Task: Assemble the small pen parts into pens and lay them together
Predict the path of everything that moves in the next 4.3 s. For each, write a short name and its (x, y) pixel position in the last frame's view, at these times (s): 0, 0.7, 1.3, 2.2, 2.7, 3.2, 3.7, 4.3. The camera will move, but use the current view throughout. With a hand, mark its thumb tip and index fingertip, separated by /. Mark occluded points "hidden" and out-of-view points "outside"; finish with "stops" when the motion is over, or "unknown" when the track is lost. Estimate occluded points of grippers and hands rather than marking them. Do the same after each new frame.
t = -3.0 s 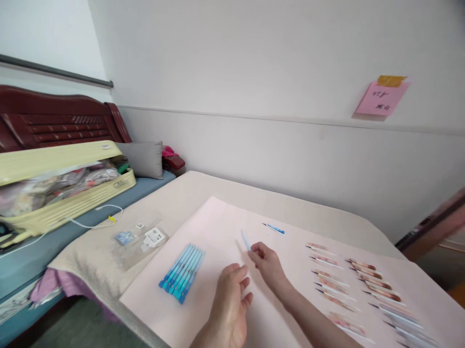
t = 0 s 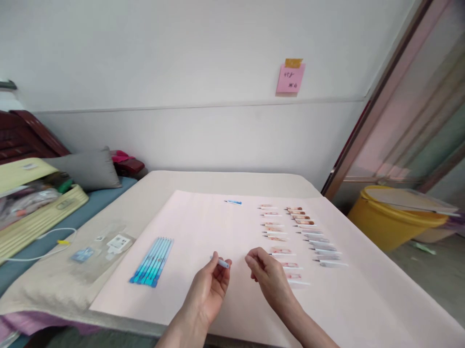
light blue pen front barrel: (221, 262) (204, 243) (201, 241) (185, 243) (194, 245) (199, 247) (201, 249) (204, 253)
thin white pen refill: (231, 202) (233, 203) (234, 212) (223, 240) (218, 255) (220, 257) (220, 258) (217, 257)
left hand: (220, 253)/(218, 258) (202, 235)/(204, 240) (198, 233)/(200, 238) (185, 235)/(184, 239) (192, 236)/(193, 242) (197, 239)/(199, 243) (199, 240)/(201, 245) (206, 246)/(206, 250)
right hand: (247, 256)/(247, 263) (241, 206)/(241, 202) (241, 214)/(240, 216) (232, 245)/(234, 252) (234, 261)/(234, 269) (235, 265)/(233, 267) (235, 264)/(233, 267) (216, 256)/(218, 262)

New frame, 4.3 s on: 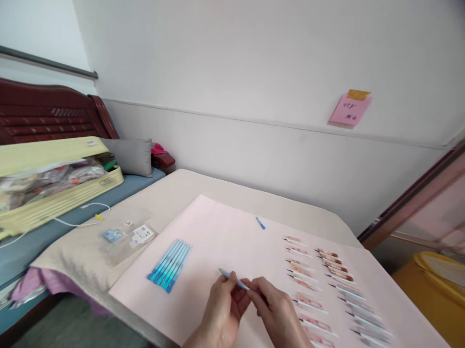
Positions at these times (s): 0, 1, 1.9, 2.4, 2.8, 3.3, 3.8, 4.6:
light blue pen front barrel: (233, 278) (218, 257) (212, 254) (207, 254) (205, 253) (210, 256) (243, 291) (254, 305)
blue pen rear barrel: (260, 223) (249, 219) hidden hidden hidden (266, 279) (270, 324) (280, 346)
thin white pen refill: (246, 288) (232, 264) (226, 260) (220, 258) (219, 257) (224, 261) (260, 310) hidden
left hand: (236, 270)/(235, 276) (220, 248)/(218, 254) (215, 246)/(214, 251) (210, 248)/(208, 250) (207, 246)/(207, 248) (213, 249)/(211, 252) (248, 283)/(246, 287) (264, 305)/(263, 308)
right hand: (250, 289)/(250, 297) (251, 221)/(250, 217) (251, 245)/(249, 248) (265, 267)/(262, 270) (252, 258)/(249, 256) (263, 265)/(260, 263) (271, 318)/(272, 324) (273, 323)/(274, 334)

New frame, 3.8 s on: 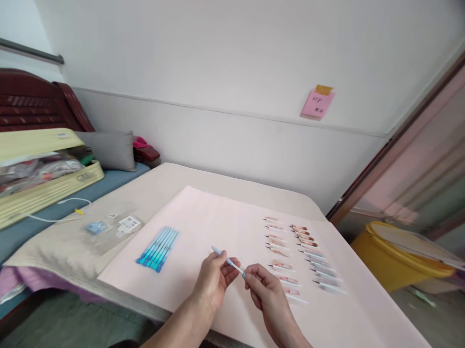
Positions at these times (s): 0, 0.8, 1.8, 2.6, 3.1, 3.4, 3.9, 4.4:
light blue pen front barrel: (225, 257) (234, 267) (239, 265) (240, 266) (235, 269) (238, 267) stops
blue pen rear barrel: (245, 276) (255, 292) (252, 276) (253, 278) (248, 281) (251, 282) (251, 281) (254, 290)
left hand: (228, 250)/(227, 255) (241, 265)/(241, 268) (242, 260)/(246, 266) (243, 263)/(248, 269) (239, 260)/(238, 265) (239, 258)/(241, 262) (240, 260)/(239, 265) (243, 260)/(243, 267)
right hand: (246, 272)/(247, 278) (249, 278)/(250, 286) (251, 277)/(247, 286) (250, 277)/(248, 292) (246, 281)/(243, 293) (250, 279)/(244, 290) stops

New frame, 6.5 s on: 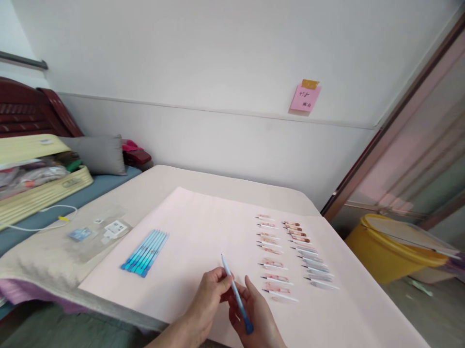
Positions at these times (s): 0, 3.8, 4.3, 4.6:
light blue pen front barrel: (227, 270) (164, 247) stops
blue pen rear barrel: (243, 310) (152, 268) stops
left hand: (234, 274)/(235, 283) (198, 288)/(196, 281) (202, 289)/(201, 281) (221, 299)/(218, 293)

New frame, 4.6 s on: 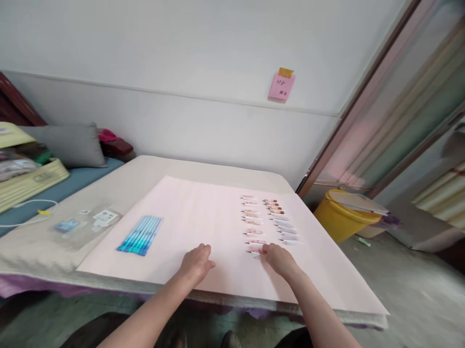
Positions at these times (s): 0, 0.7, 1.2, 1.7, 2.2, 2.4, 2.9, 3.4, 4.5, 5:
translucent white pen front barrel: (256, 255) (253, 256) (238, 251) (219, 253) (220, 251) (217, 248) (204, 240) (206, 240) (204, 243) (195, 238)
thin white pen refill: (256, 252) (253, 256) (238, 250) (218, 251) (219, 247) (221, 243) (226, 242) (224, 243) (214, 248) (206, 244)
left hand: (212, 261)/(210, 257) (227, 279)/(225, 279) (227, 264)/(225, 266) (226, 255)/(225, 256) (220, 245)/(219, 245) (214, 242)/(214, 243) (200, 234)/(200, 235) (203, 234)/(202, 235) (208, 240)/(205, 240) (199, 237)/(197, 237)
right hand: (269, 255)/(264, 255) (262, 259)/(261, 262) (246, 257)/(244, 256) (229, 262)/(224, 261) (227, 252)/(226, 257) (233, 245)/(231, 249) (242, 241)/(239, 244) (240, 243)/(237, 245) (229, 250)/(229, 252) (259, 249)/(257, 250)

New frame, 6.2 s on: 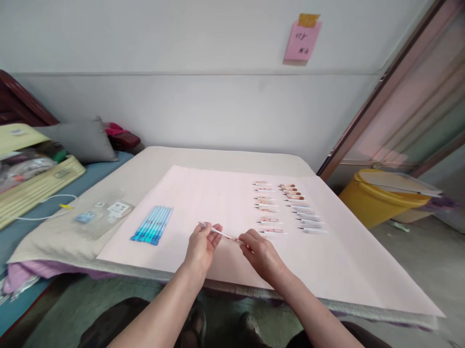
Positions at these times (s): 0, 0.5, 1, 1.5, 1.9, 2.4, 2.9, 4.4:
translucent white pen front barrel: (208, 227) (213, 228) (213, 228) (215, 229) (216, 228) (221, 226) stops
pink patterned pen rear barrel: (240, 242) (238, 241) (235, 243) (237, 246) (231, 243) stops
left hand: (212, 223)/(210, 225) (218, 224)/(216, 226) (217, 223)/(216, 226) (217, 224)/(218, 226) (218, 223)/(219, 226) (223, 224)/(226, 223) (223, 226)/(221, 219) (214, 220)/(216, 219)
right hand: (245, 244)/(239, 245) (245, 238)/(239, 241) (240, 243)/(234, 241) (237, 244)/(235, 242) (235, 243)/(230, 249) stops

